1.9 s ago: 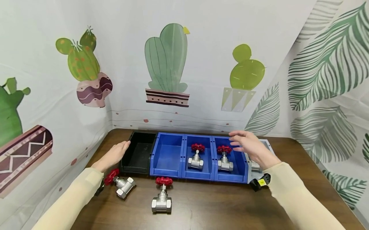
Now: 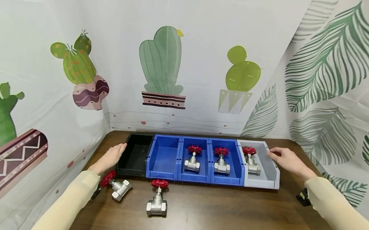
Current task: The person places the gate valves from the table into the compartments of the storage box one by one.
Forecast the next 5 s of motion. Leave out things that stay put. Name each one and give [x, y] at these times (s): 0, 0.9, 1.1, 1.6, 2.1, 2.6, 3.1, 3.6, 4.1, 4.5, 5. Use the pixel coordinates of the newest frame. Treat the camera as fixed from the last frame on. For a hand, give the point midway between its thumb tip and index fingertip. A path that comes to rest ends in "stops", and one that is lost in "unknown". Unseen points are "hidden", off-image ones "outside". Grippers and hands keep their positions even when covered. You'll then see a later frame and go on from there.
left hand: [126, 145] [126, 145] [126, 145] [127, 146] [127, 147] [123, 143] [118, 144] [141, 165] [151, 176] [156, 181] [161, 184]

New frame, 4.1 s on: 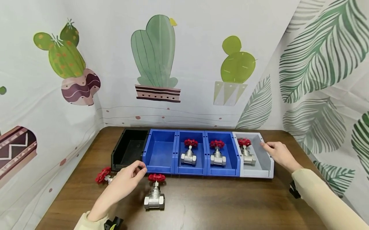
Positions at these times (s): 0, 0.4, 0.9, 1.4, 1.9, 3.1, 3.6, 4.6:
silver gate valve with red handwheel: [155, 193] [155, 193] [155, 193] [156, 192] [156, 193] [154, 184] [153, 170] [159, 153]
left hand: [147, 170] [153, 176] [158, 178] [160, 178] [160, 177] [158, 168] [156, 155] [161, 139]

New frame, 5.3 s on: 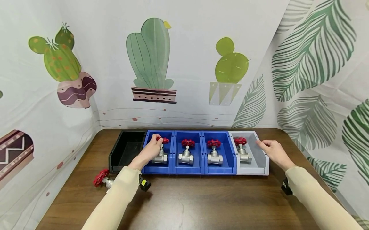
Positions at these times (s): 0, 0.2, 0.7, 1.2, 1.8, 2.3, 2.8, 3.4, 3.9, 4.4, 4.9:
left hand: [163, 139] [164, 139] [164, 139] [164, 140] [164, 142] [164, 144] [153, 149] [119, 159] [105, 169] [102, 172] [103, 173]

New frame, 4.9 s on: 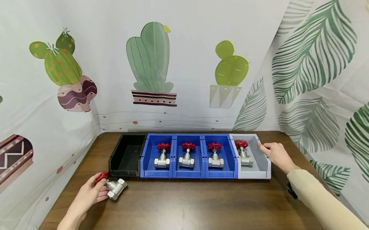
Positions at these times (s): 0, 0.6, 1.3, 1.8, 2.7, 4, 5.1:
silver gate valve with red handwheel: [112, 185] [110, 184] [100, 189] [105, 171] [126, 156] [131, 153] [131, 155]
left hand: [103, 177] [105, 176] [99, 179] [106, 162] [129, 148] [136, 146] [136, 148]

